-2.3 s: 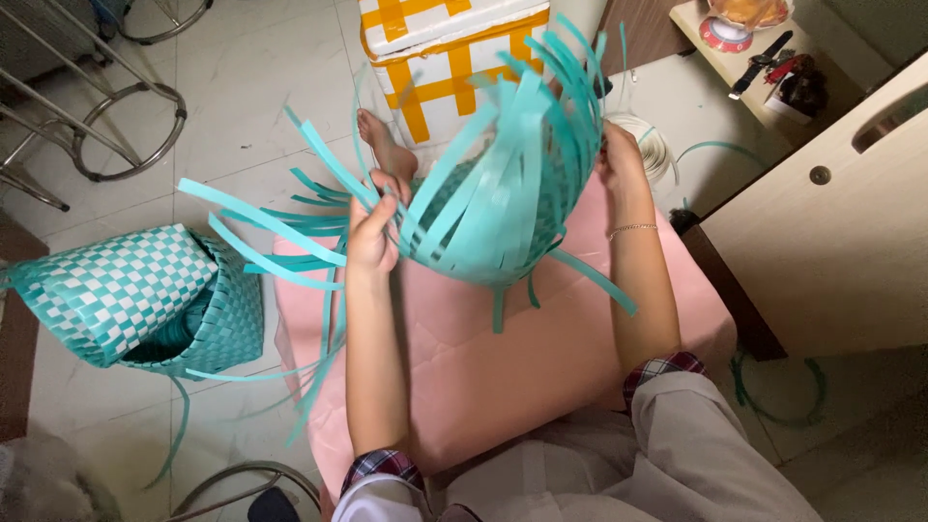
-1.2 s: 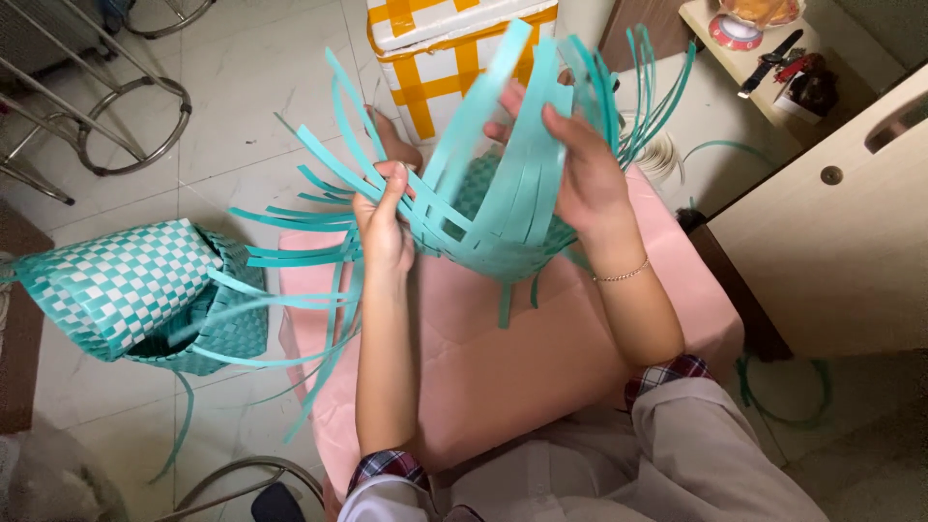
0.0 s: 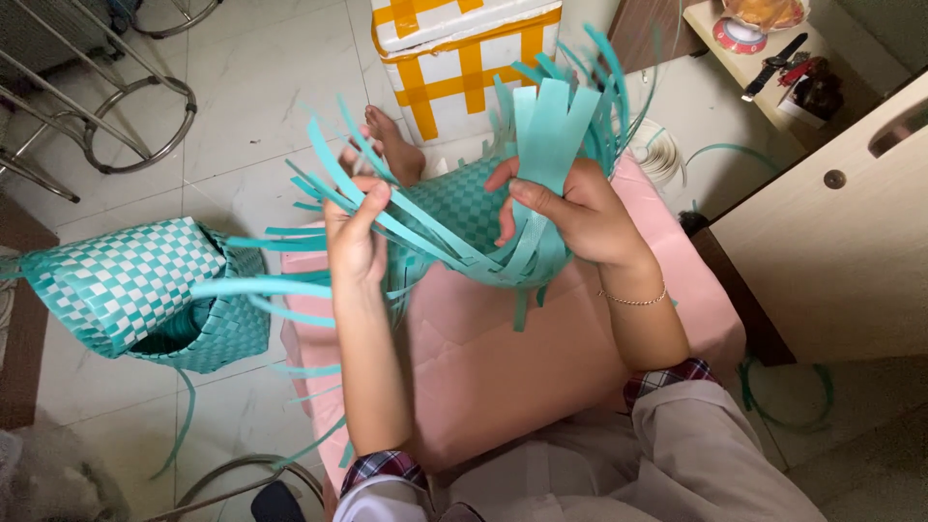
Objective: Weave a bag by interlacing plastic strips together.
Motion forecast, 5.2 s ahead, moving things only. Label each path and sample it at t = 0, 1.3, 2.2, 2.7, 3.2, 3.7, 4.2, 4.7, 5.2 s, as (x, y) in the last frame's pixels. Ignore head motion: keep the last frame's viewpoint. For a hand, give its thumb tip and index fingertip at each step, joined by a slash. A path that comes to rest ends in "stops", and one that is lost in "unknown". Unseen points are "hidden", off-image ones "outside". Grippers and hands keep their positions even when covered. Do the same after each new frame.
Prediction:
partly woven teal plastic-strip bag: (467, 225) (468, 219) (456, 228) (468, 218) (480, 212) (484, 212) (484, 205) stops
left hand: (383, 190)/(382, 187) (295, 162)/(309, 164) (316, 165)/(329, 175) (403, 213)/(405, 185) (482, 252)/(471, 239) (457, 217)/(446, 214) (449, 214)/(428, 212) (447, 210)/(431, 208) (438, 206)/(425, 211)
right hand: (510, 188)/(490, 189) (483, 210)/(463, 203) (382, 338)/(408, 327) (457, 219)/(444, 223) (510, 163)/(503, 142) (552, 170)/(541, 145) (560, 132)/(583, 108) (516, 162)/(524, 162) (549, 158)/(562, 154)

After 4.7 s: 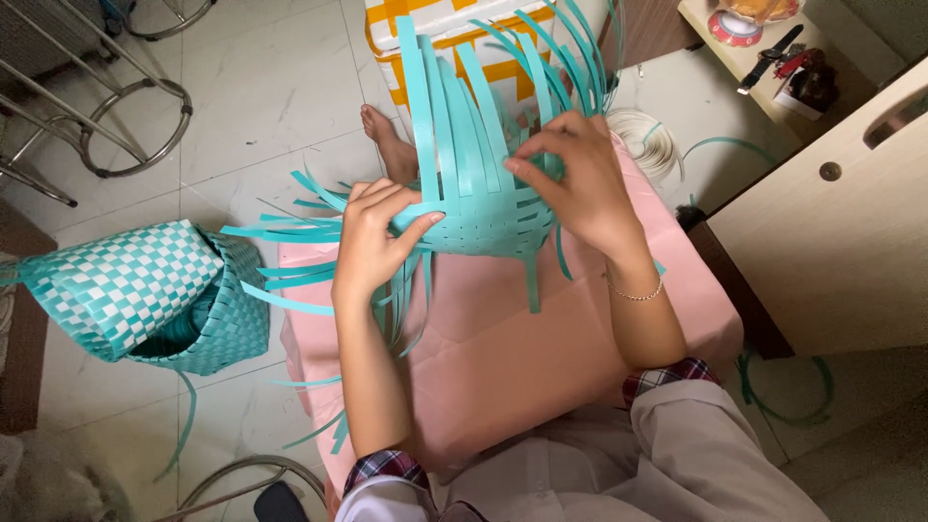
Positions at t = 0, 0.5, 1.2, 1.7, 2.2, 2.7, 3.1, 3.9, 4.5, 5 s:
partly woven teal plastic-strip bag: (476, 206) (478, 202) (473, 203) (471, 202) (470, 202) (467, 204) (466, 201) (464, 202) (459, 208) (454, 208)
left hand: (441, 212)/(425, 211) (432, 209)/(419, 213) (439, 213)/(423, 214) (438, 205)/(419, 210) (448, 215)/(429, 213) (446, 212)/(427, 210) (441, 206)/(422, 209) (452, 215)/(435, 217) (446, 214)/(429, 213) (457, 224)/(444, 216)
right hand: (509, 163)/(517, 162) (543, 158)/(556, 154) (499, 174)/(490, 170) (525, 158)/(527, 149) (484, 176)/(500, 174) (489, 175)/(486, 173) (493, 176)/(493, 171) (480, 192)/(464, 177) (473, 193)/(486, 191) (459, 189)/(471, 171)

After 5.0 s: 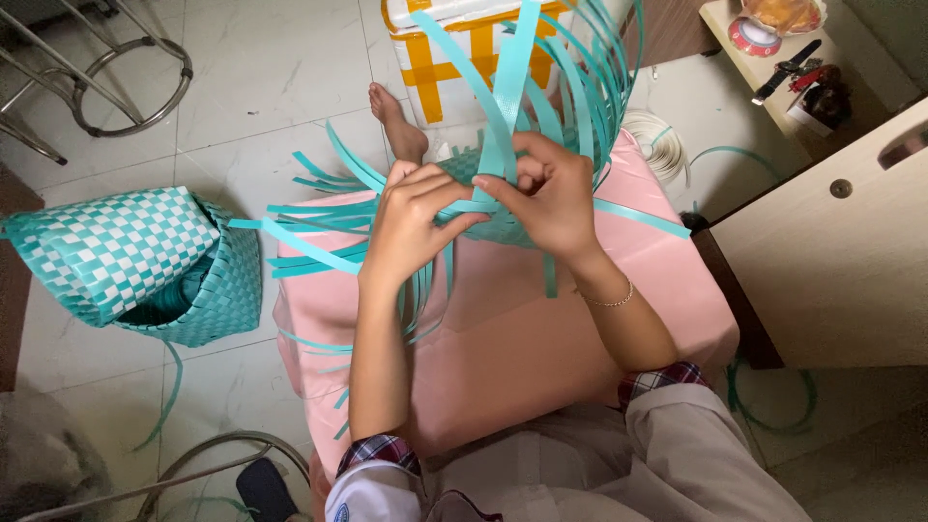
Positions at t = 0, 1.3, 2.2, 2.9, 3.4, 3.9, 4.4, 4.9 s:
partly woven teal plastic-strip bag: (481, 196) (483, 197) (490, 194) (516, 171) (526, 178) (517, 230) (501, 196) (511, 194)
left hand: (484, 213)/(472, 203) (487, 214)/(481, 206) (463, 244)/(455, 245) (486, 187)/(477, 184) (459, 224)/(463, 212) (404, 224)/(406, 230) (559, 456)/(537, 431) (505, 176)/(489, 139)
right hand: (487, 176)/(501, 159) (484, 180)/(490, 111) (507, 141)/(508, 133) (609, 77)/(595, 68) (644, 124)/(632, 117) (675, 123)/(652, 110) (576, 88)/(562, 75) (607, 89)/(588, 75)

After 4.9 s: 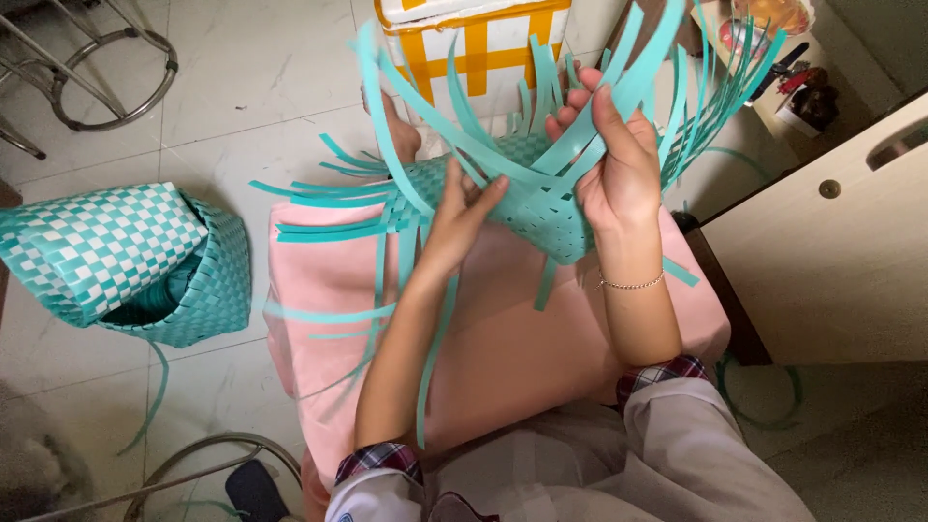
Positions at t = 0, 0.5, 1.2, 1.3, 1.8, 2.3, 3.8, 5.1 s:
partly woven teal plastic-strip bag: (508, 196) (519, 198) (494, 226) (494, 226) (504, 214) (513, 212) (508, 221) (504, 219)
left hand: (501, 178)/(485, 139) (516, 200)/(462, 125) (501, 228)/(420, 131) (497, 214)/(430, 122) (466, 189)/(453, 142) (445, 186)/(438, 164) (490, 194)/(480, 154) (478, 196)/(481, 193)
right hand: (606, 91)/(586, 76) (597, 90)/(592, 72) (505, 228)/(507, 184) (499, 209)/(508, 167) (584, 115)/(559, 116) (599, 149)/(604, 136) (558, 201)/(583, 192) (512, 205)/(501, 165)

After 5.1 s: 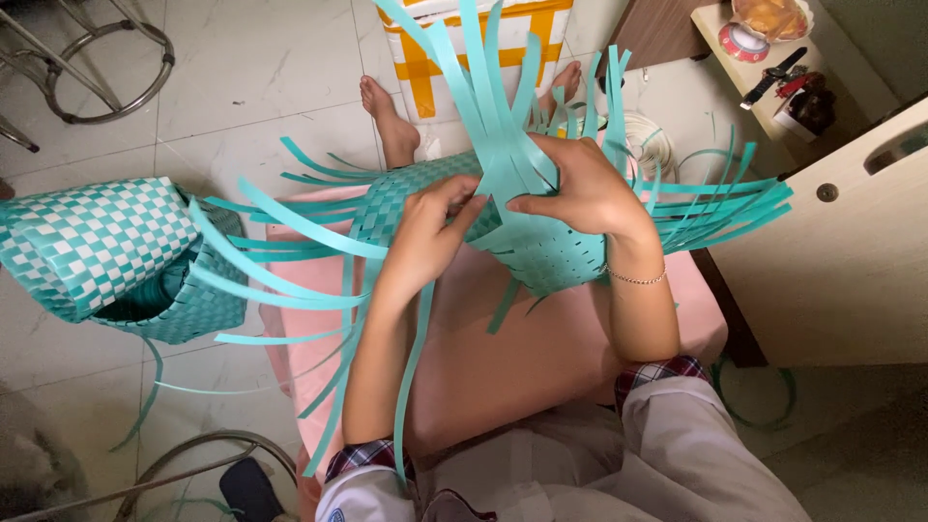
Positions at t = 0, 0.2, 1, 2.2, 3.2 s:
partly woven teal plastic-strip bag: (508, 220) (507, 221) (511, 221) (523, 211) (527, 208)
left hand: (482, 197)/(485, 194) (485, 209)/(486, 201) (483, 199)/(475, 168) (512, 219)/(510, 200) (500, 212)/(500, 207)
right hand: (516, 206)/(505, 166) (519, 200)/(506, 157) (516, 200)/(503, 162) (536, 178)/(524, 139) (538, 171)/(528, 130)

